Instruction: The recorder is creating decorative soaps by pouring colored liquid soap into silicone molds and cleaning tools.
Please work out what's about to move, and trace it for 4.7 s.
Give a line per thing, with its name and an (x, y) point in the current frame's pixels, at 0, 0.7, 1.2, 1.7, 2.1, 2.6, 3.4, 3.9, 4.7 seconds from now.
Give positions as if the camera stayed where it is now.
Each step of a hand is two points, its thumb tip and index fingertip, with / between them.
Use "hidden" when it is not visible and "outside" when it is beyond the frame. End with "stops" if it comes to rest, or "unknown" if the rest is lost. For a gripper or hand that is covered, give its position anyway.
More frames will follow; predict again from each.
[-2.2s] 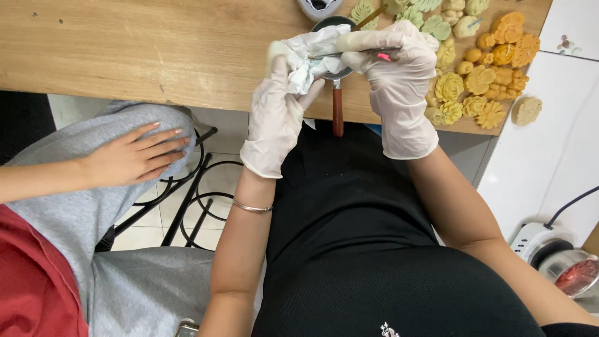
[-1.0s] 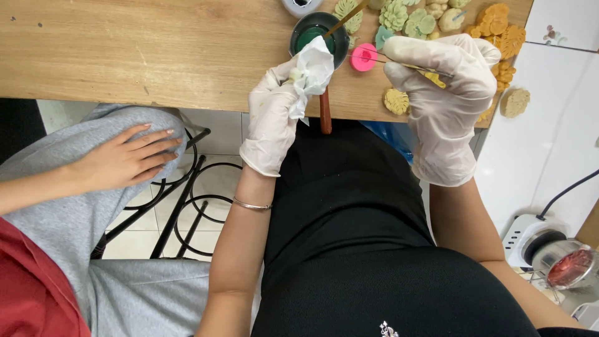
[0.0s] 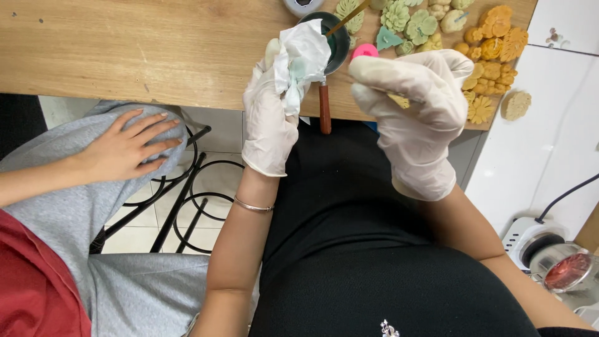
crumpled white tissue: (302, 56) (313, 67) (326, 67) (342, 68) (376, 69) (441, 60) (457, 37) (403, 69) (219, 81)
curved metal tweezers: (363, 83) (355, 77) (371, 75) (401, 83) (431, 77) (503, 67) (519, 55) (563, 41) (304, 47)
tiny pale green soap piece: hidden (308, 68) (323, 69) (336, 69) (374, 64) (450, 52) (499, 43) hidden hidden
left hand: (278, 59)/(279, 44) (289, 66)/(296, 53) (302, 64)/(306, 51) (322, 64)/(322, 49) (358, 60)/(359, 44) (434, 43)/(433, 28) (459, 22)/(458, 20) (395, 52)/(395, 56) (214, 89)/(218, 85)
right hand: (354, 77)/(366, 65) (335, 74)/(345, 63) (345, 75)/(361, 61) (379, 75)/(393, 66) (407, 72)/(425, 65) (490, 61)/(507, 58) (523, 53)/(523, 60) (568, 39)/(568, 36) (296, 59)/(293, 51)

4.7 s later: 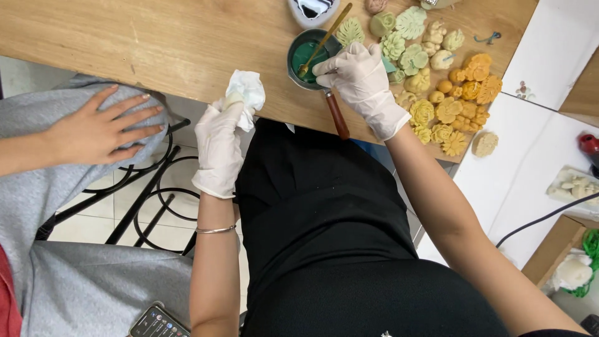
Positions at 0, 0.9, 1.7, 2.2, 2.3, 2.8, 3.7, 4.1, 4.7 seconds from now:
crumpled white tissue: (245, 95) (252, 92) (254, 90) (256, 90) (256, 92) (254, 91) (254, 94) (259, 84) (306, 62)
curved metal tweezers: (329, 72) (328, 72) (324, 71) (323, 66) (322, 65) (319, 64) (319, 66) (361, 62) (347, 71)
tiny gray-green soap piece: hidden hidden hidden hidden hidden hidden (296, 75) (293, 85) (287, 104)
left hand: (241, 103)/(243, 98) (244, 98)/(247, 88) (245, 97)/(251, 89) (248, 97)/(252, 88) (249, 98)/(252, 88) (246, 99)/(250, 90) (246, 99)/(250, 90) (251, 88)/(255, 80) (292, 76)/(300, 68)
right hand: (320, 82)/(318, 74) (319, 79)/(320, 73) (317, 76)/(322, 72) (311, 73)/(315, 67) (309, 72)/(313, 66) (308, 69)/(312, 65) (310, 66)/(314, 61) (363, 62)/(356, 56) (341, 63)/(343, 58)

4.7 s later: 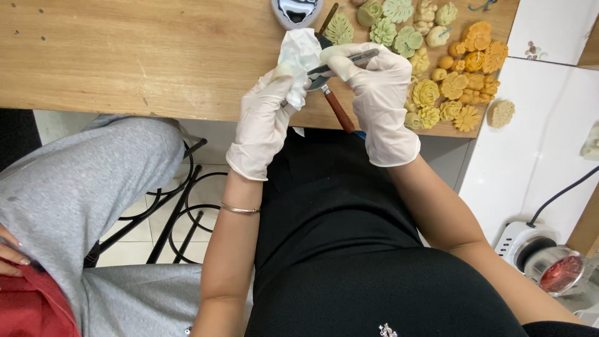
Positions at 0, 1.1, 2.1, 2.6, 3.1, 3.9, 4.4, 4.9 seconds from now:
crumpled white tissue: (299, 60) hidden hidden outside (300, 48) (363, 64) (368, 64) (367, 57)
curved metal tweezers: (339, 63) (454, 43) (461, 42) (452, 37) (416, 73) (471, 92) (460, 94) (462, 100)
tiny gray-green soap piece: (284, 103) hidden hidden hidden hidden hidden (369, 71) (381, 72)
left hand: (286, 76)/(294, 67) outside unknown
right hand: (331, 56)/(333, 50) (454, 36)/(461, 29) (461, 38)/(468, 30) (453, 30)/(456, 22) (416, 64)/(426, 51) (473, 82)/(480, 77) (448, 87)/(465, 80) (447, 83)/(469, 76)

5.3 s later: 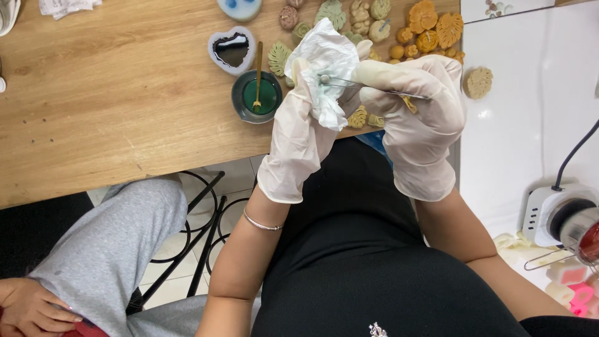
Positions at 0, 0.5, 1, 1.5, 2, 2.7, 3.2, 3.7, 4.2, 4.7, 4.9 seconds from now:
crumpled white tissue: (325, 66) (401, 53) (434, 52) (336, 110) (233, 133) (193, 146) (187, 145) (199, 116) (210, 106) (219, 115) (220, 120)
curved metal tweezers: (379, 88) (462, 74) (521, 36) (475, 34) (385, 66) (276, 71) (281, 72) (267, 73) (259, 90) (229, 128) (233, 141)
tiny gray-green soap piece: (324, 80) (406, 58) (492, 15) (454, 27) hidden hidden hidden hidden hidden hidden hidden
tiny brownish soap piece: hidden hidden hidden hidden hidden hidden hidden (248, 85) (224, 102) (215, 128) hidden
left hand: (295, 91)/(323, 96) (380, 50)/(410, 35) (427, 32)/(444, 42) (335, 107)/(341, 109) (220, 136)/(224, 145) (179, 150)/(185, 153) (173, 150)/(178, 149) (185, 132)/(195, 119) (200, 128)/(209, 113) (207, 132)/(224, 115) (209, 130)/(223, 110)
right hand: (366, 78)/(371, 75) (449, 69)/(465, 66) (516, 31)/(525, 31) (472, 36)/(482, 43) (382, 60)/(392, 51) (278, 82)/(271, 75) (282, 82)/(277, 76) (270, 71)/(262, 67) (256, 87)/(252, 82) (222, 126)/(217, 119) (224, 138)/(215, 131)

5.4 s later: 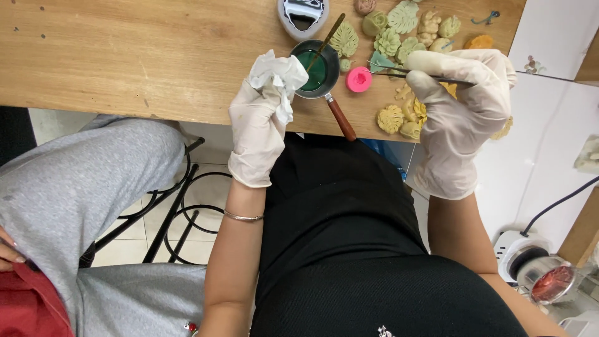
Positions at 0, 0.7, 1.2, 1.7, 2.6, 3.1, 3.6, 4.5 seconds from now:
crumpled white tissue: (279, 78) (274, 69) (284, 66) (317, 76) (328, 87) (329, 80) (405, 92) hidden
curved metal tweezers: (421, 75) (438, 66) (432, 85) (392, 95) (386, 82) (414, 67) (505, 59) (533, 22)
tiny brownish soap piece: hidden hidden hidden (314, 75) (323, 80) (356, 68) hidden hidden
left hand: (275, 83)/(274, 57) (274, 83)/(274, 66) (279, 82)/(282, 65) (298, 100)/(307, 73) (313, 92)/(317, 73) (313, 94)/(317, 76) (386, 80)/(394, 70) outside
right hand: (398, 74)/(417, 63) (422, 65)/(443, 59) (417, 76)/(433, 72) (367, 87)/(382, 77) (377, 75)/(392, 70) (421, 61)/(424, 54) (507, 48)/(510, 46) (542, 15)/(544, 12)

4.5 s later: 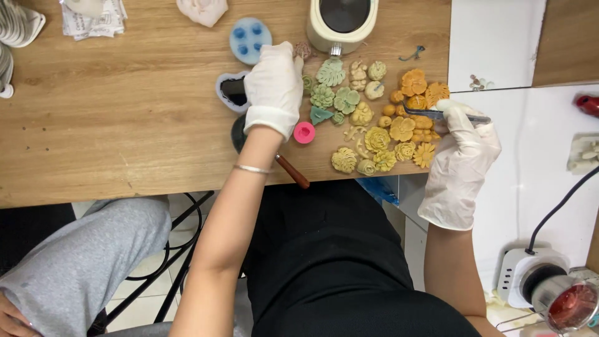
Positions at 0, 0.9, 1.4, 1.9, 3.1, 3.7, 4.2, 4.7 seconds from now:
crumpled white tissue: hidden hidden hidden hidden hidden (286, 181) (272, 180) (250, 183)
curved metal tweezers: (446, 115) (471, 112) (473, 115) hidden (451, 81) (386, 107) (323, 132) (302, 136)
small saucepan with wooden handle: (247, 134) (247, 134) (247, 134) (247, 134) (247, 134) (247, 134) (241, 109) (235, 114)
long gold spoon: (270, 131) (270, 131) (270, 131) (270, 131) (270, 131) (270, 131) (247, 93) (243, 105)
tiny brownish soap piece: hidden hidden hidden (399, 93) (446, 73) hidden hidden hidden
left hand: (302, 54)/(290, 47) (305, 63)/(304, 66) (302, 56)/(301, 59) (402, 96)/(401, 96) (343, 147)/(349, 167) (294, 141)/(281, 162) (277, 147)/(285, 153) (255, 154)/(259, 171)
right hand: (452, 110)/(454, 106) (477, 108)/(478, 103) (479, 111)/(481, 106) (437, 97)/(434, 83) (461, 70)/(463, 72) (363, 89)/(355, 93) (334, 127)/(332, 130) (309, 133)/(311, 128)

